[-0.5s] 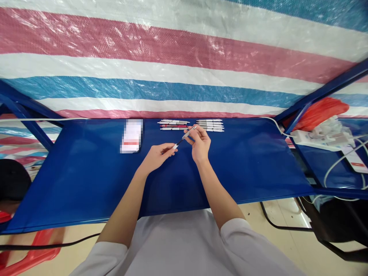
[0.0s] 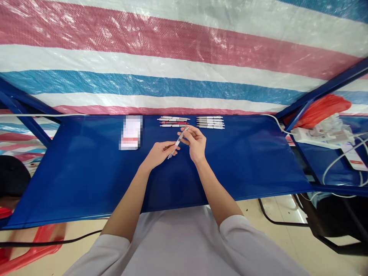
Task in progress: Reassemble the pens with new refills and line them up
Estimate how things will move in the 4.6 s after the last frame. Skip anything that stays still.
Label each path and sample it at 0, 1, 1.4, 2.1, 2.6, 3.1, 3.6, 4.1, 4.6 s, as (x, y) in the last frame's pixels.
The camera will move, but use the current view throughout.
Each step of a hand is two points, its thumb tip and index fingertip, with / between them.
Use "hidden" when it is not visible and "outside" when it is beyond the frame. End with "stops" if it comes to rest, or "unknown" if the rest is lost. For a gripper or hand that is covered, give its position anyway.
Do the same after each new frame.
right hand: (184, 132)/(186, 127) (182, 134)/(186, 130) (185, 134)/(186, 133) (187, 131)/(187, 130) (186, 132)/(191, 134) (188, 132)/(188, 131) stops

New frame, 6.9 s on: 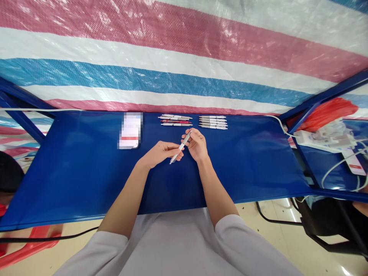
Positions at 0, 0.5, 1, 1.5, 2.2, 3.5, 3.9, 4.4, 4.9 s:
white click pen: (181, 147) (181, 142) (181, 149) (183, 142) (183, 142) (170, 134) (174, 136) (189, 136) (197, 136)
left hand: (182, 151)/(184, 153) (180, 147)/(182, 145) (181, 153)/(182, 158) (181, 146)/(183, 148) (181, 147)/(182, 150) (176, 134)/(172, 134) (167, 132)/(171, 132) (177, 140)/(179, 138) (174, 142)/(173, 135)
right hand: (190, 133)/(190, 131) (189, 132)/(191, 130) (188, 135)/(188, 133) (191, 131)/(192, 131) (189, 131)/(190, 131) (186, 143)/(187, 137) (188, 140)/(190, 136) (206, 129)/(205, 128) (216, 131)/(213, 132)

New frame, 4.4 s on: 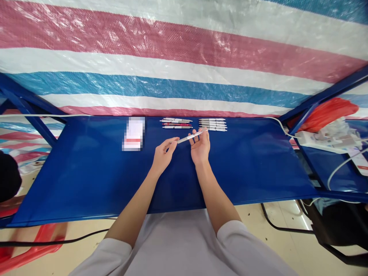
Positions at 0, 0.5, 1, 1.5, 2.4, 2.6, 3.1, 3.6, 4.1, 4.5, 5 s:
white click pen: (189, 137) (197, 138) (197, 138) (196, 138) (197, 138) (196, 138) (196, 139) (196, 139) (196, 140) (197, 142) (187, 140)
right hand: (205, 130)/(204, 129) (215, 132)/(212, 133) (215, 134)/(212, 139) (213, 135)/(211, 140) (214, 134)/(211, 139) (215, 134)/(211, 140) (214, 135)/(211, 139) (216, 134)/(211, 140) (222, 133)/(211, 143) (218, 130)/(210, 138) (190, 142)/(184, 137)

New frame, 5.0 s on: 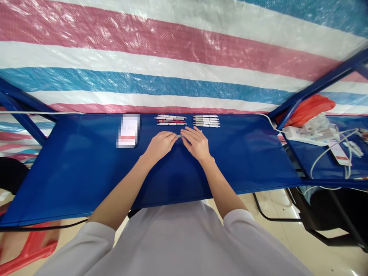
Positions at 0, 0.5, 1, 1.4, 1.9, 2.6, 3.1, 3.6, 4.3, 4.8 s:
white click pen: (181, 136) (189, 135) (201, 128) (202, 127) (204, 128) (208, 129) stops
white pen with grey grip: (172, 124) (172, 124) (172, 124) (172, 124) (172, 124) (172, 124) (172, 124) (175, 125) (175, 127) (173, 140)
left hand: (177, 138)/(178, 138) (179, 138)/(179, 133) (176, 141)/(174, 132) (176, 141)/(174, 132) (176, 141)/(175, 132) (167, 146)/(168, 137) (168, 135)/(168, 128) (170, 127)/(174, 124) (171, 128)/(173, 128) (174, 142)/(176, 142)
right hand: (184, 138)/(178, 134) (192, 137)/(188, 135) (201, 129)/(197, 128) (205, 128)/(200, 127) (202, 129)/(196, 128) (175, 143)/(174, 136) (175, 143)/(174, 135) (176, 143)/(175, 135) (176, 140)/(176, 132) (181, 129)/(182, 128)

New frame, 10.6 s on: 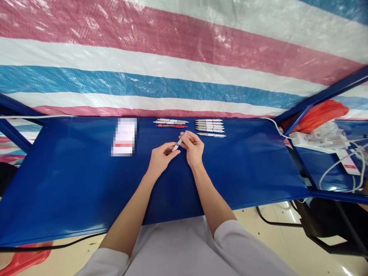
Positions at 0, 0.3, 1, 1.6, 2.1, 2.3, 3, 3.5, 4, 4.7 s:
white pen with grey grip: (175, 147) (176, 150) (170, 160) (167, 157) (171, 154) (172, 154) (169, 159) (172, 154) (174, 155) (166, 157)
white pen rear barrel: hidden (183, 139) (193, 126) (197, 137) hidden hidden hidden (205, 143) (205, 143) hidden
thin black ink refill: hidden hidden (179, 143) (174, 138) (179, 136) (180, 136) (177, 139) (178, 147) (180, 148) (187, 142)
left hand: (180, 150)/(178, 144) (179, 151)/(181, 149) (177, 153)/(178, 149) (175, 147)/(174, 142) (179, 146)/(177, 141) (179, 146)/(178, 141) (176, 149)/(175, 143) (178, 153)/(176, 147) (180, 154)/(177, 150) (169, 151)/(169, 146)
right hand: (182, 137)/(185, 132) (184, 136)/(186, 131) (196, 122)/(198, 116) (199, 139)/(194, 137) (198, 136)/(193, 137) (198, 136)/(192, 137) (188, 139)/(188, 131) (182, 141)/(182, 138) (180, 143)/(181, 138) (196, 131)/(195, 127)

